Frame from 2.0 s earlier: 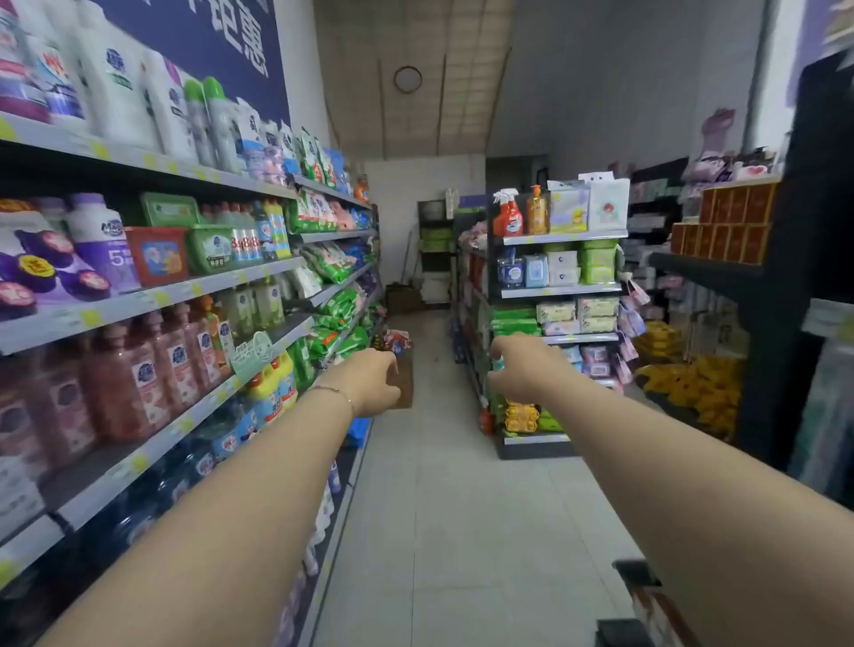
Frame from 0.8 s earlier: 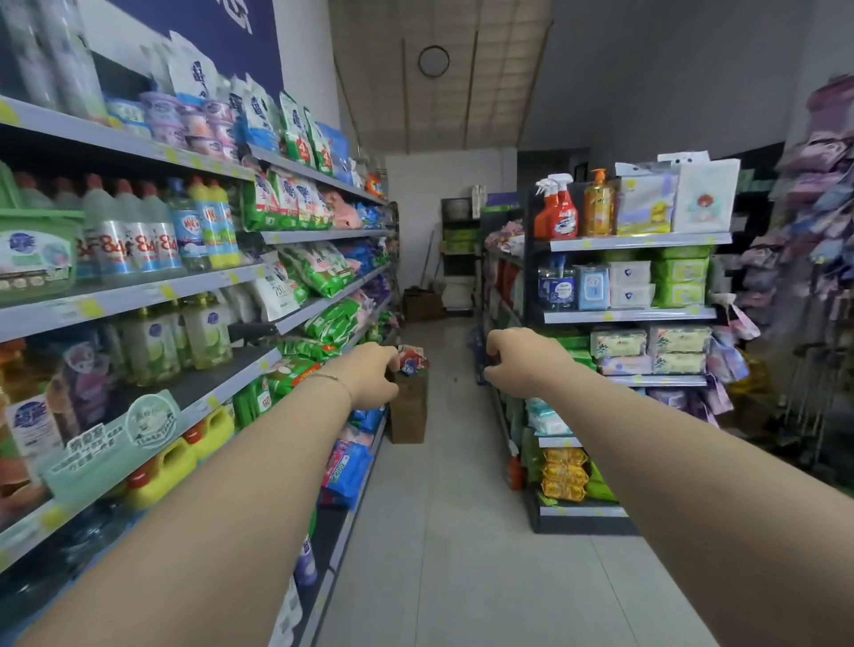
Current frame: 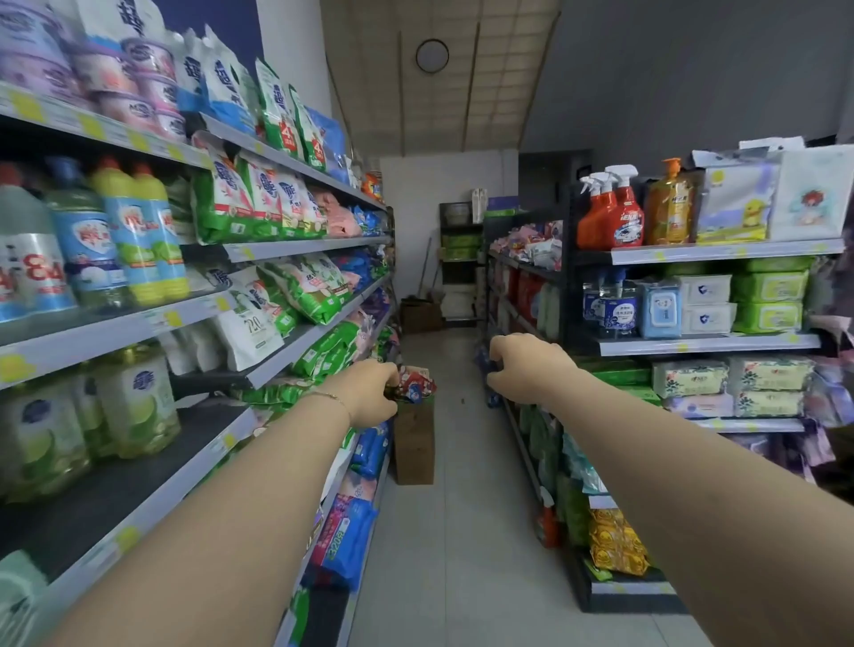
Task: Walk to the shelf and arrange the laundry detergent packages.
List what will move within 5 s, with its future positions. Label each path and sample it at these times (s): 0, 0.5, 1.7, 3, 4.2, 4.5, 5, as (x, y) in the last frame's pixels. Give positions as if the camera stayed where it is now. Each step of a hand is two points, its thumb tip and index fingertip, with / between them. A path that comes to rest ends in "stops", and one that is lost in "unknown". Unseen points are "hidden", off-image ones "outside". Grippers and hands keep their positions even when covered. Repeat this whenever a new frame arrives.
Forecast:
left hand: (393, 398)/(399, 377) (429, 333)/(429, 326) (417, 289)/(420, 283) (456, 275)/(456, 271) (459, 261)/(460, 257) stops
right hand: (494, 372)/(495, 362) (492, 312)/(494, 306) (451, 279)/(453, 276) (475, 268)/(476, 265) (475, 255)/(477, 253) (474, 257)/(475, 255) (469, 257)/(470, 256)

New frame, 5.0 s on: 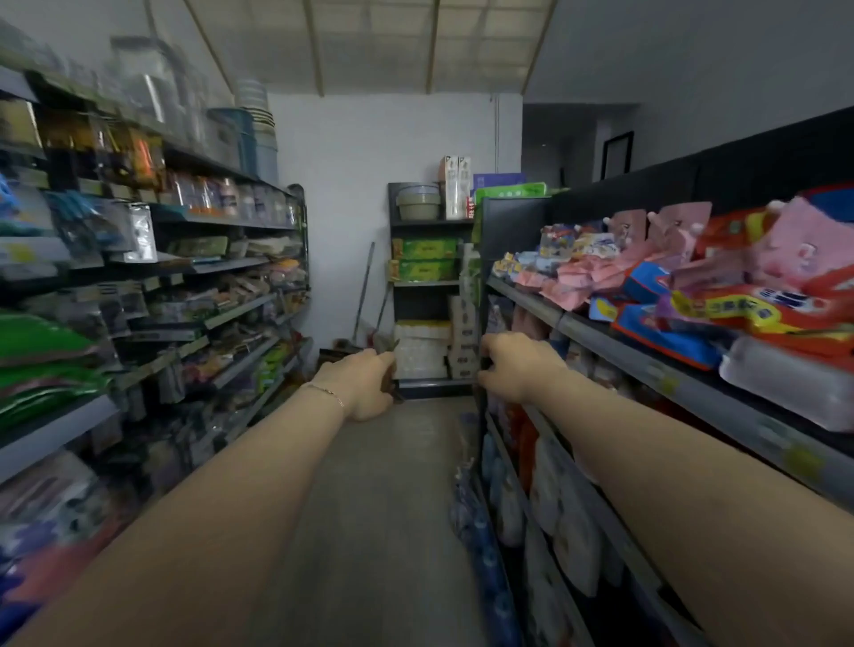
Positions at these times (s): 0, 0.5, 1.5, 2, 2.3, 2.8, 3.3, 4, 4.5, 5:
left hand: (396, 395)/(395, 367) (377, 333)/(380, 318) (417, 297)/(420, 287) (416, 285)/(421, 278) (420, 283)/(425, 277) (456, 280)/(461, 273) (485, 260)/(490, 256) (501, 255)/(507, 252) (504, 250)/(502, 251) (512, 249)/(505, 253)
right hand: (480, 370)/(483, 356) (434, 315)/(438, 303) (439, 283)/(442, 279) (435, 272)/(439, 271) (436, 271)/(440, 270) (463, 269)/(468, 267) (493, 254)/(497, 251) (516, 252)/(521, 251) (515, 256)/(528, 257) (530, 241)/(536, 242)

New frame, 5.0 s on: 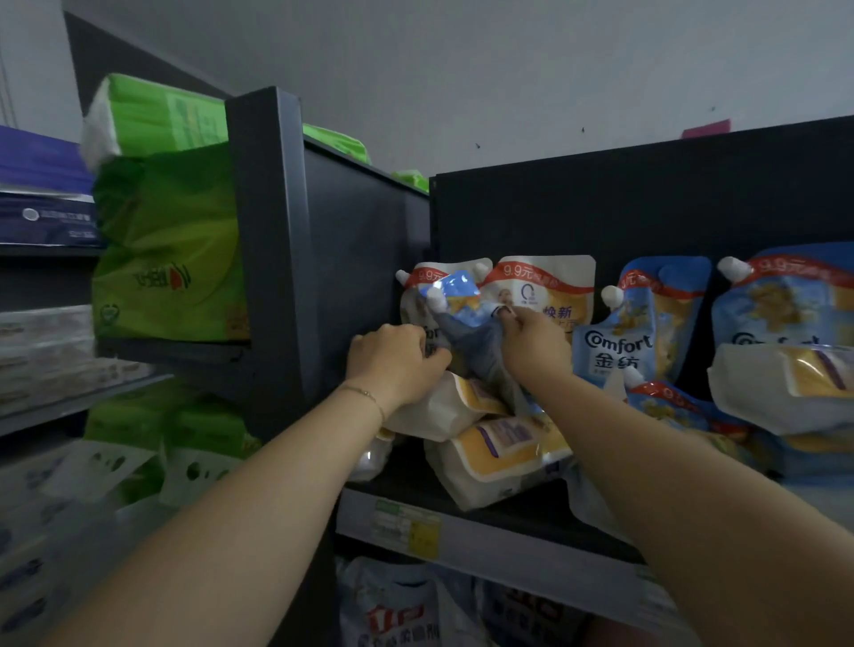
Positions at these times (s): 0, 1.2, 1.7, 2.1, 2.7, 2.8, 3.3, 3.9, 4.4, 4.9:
blue Comfort spouted pouch: (478, 331) (514, 311) (510, 316) (504, 330) (485, 331) (485, 335) (506, 326) (475, 344) (481, 344) (482, 346)
white and yellow Comfort spouted pouch: (444, 403) (452, 394) (446, 345) (447, 351) (442, 368) (444, 369) (424, 326) (394, 353) (394, 353) (387, 349)
left hand: (445, 345)/(418, 365) (453, 357)/(437, 366) (438, 333)/(434, 343) (463, 360)/(432, 342) (437, 331)/(454, 368) (435, 335)/(449, 361) (445, 314)/(402, 305) (388, 345)/(350, 328) (409, 349)/(360, 305) (425, 363)/(403, 325)
right hand: (507, 309)/(501, 310) (558, 309)/(539, 334) (553, 311)/(534, 332) (547, 311)/(530, 330) (490, 351)/(524, 343) (500, 343)/(526, 340) (525, 329)/(537, 326) (483, 380)/(507, 347) (505, 407)/(524, 343) (516, 372)/(532, 373)

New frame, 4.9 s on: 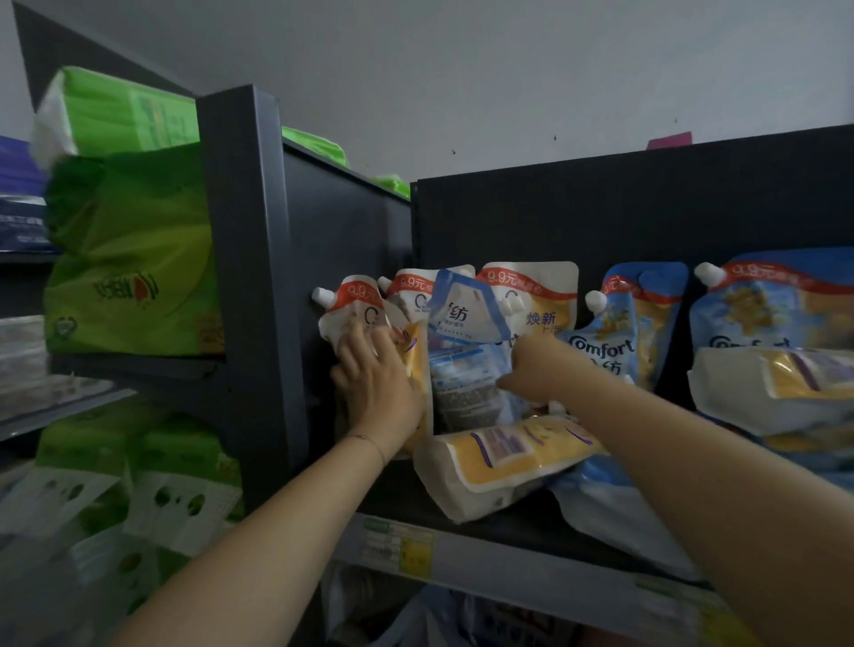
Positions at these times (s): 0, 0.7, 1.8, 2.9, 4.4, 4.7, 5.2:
white and yellow Comfort spouted pouch: (374, 360) (347, 368) stops
white and yellow Comfort spouted pouch: (504, 462) (479, 455) (483, 379) (461, 374) (434, 375) stops
blue Comfort spouted pouch: (627, 491) (627, 491) (627, 491) (627, 491) (615, 489) (621, 459) (598, 374)
left hand: (411, 372)/(388, 334) (673, 441)/(578, 386) (442, 302)/(465, 324) (366, 300)/(388, 310) (586, 408)/(571, 415) (590, 369)/(582, 380) (547, 293)/(558, 308)
right hand: (503, 380)/(520, 380) (586, 359)/(586, 364) (522, 385)/(560, 403) (425, 395)/(493, 347) (606, 441)/(618, 422) (593, 421)/(611, 396) (546, 491)/(566, 362)

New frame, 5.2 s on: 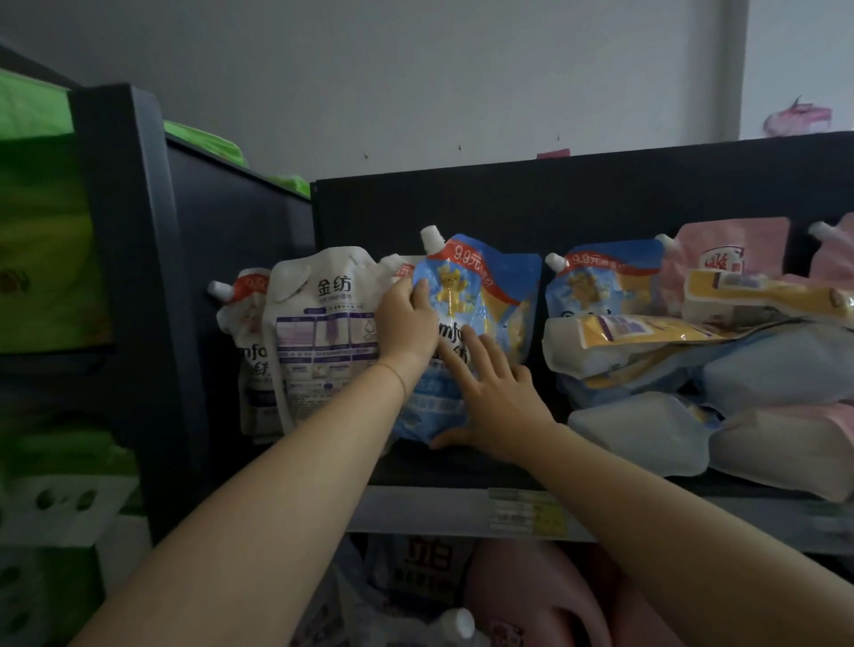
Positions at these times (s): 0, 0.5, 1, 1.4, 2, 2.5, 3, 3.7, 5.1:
blue Comfort spouted pouch: (464, 340) (442, 347) (433, 345) stops
white and yellow Comfort spouted pouch: (634, 343) (634, 343) (632, 334) (639, 339) (564, 336) (500, 335) (492, 341) (489, 328) (489, 328)
blue Comfort spouted pouch: (627, 380) (627, 380) (627, 380) (627, 380) (627, 380) (627, 380) (627, 380) (657, 365) (678, 353)
left hand: (422, 276)/(433, 289) (400, 332)/(398, 309) (581, 339)/(568, 318) (652, 332)/(643, 307) (527, 332)/(519, 357) (470, 372)/(482, 376) (493, 390)/(483, 407) (624, 367)/(607, 367) (609, 360)/(612, 368)
right hand: (428, 440)/(440, 332) (431, 382)/(422, 343) (586, 355)/(601, 357) (660, 348)/(682, 358) (590, 338)/(576, 291) (473, 328)/(500, 345) (488, 381)/(503, 339) (635, 349)/(651, 349) (698, 328)/(694, 336)

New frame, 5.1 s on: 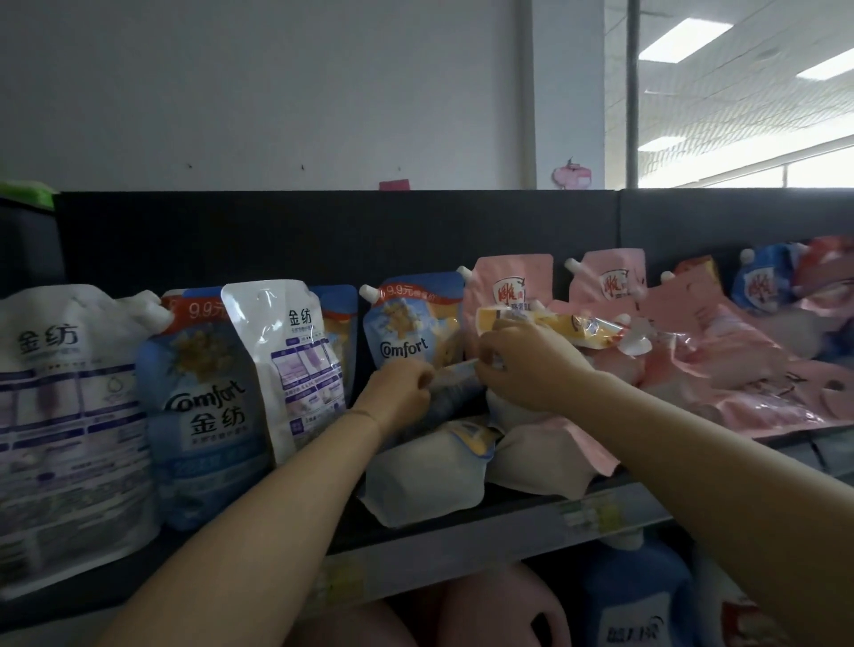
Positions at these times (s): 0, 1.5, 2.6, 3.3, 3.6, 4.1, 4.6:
blue Comfort spouted pouch: (454, 387) (347, 355) (346, 359) (346, 359) (346, 359) (346, 359) hidden
blue Comfort spouted pouch: (427, 471) (427, 471) (433, 479) (429, 455) (429, 451) (393, 401) (332, 391)
left hand: (418, 390)/(418, 399) (368, 400)/(373, 395) (389, 434)/(390, 440) (408, 399)/(431, 419) (413, 379)/(426, 400) (366, 335)/(382, 344) (284, 310)/(270, 292)
right hand: (477, 358)/(477, 364) (341, 348)/(351, 364) (405, 441)/(422, 452) (436, 437)/(431, 419) (440, 435)/(435, 408) (375, 413)/(380, 378) (306, 470)/(312, 400)

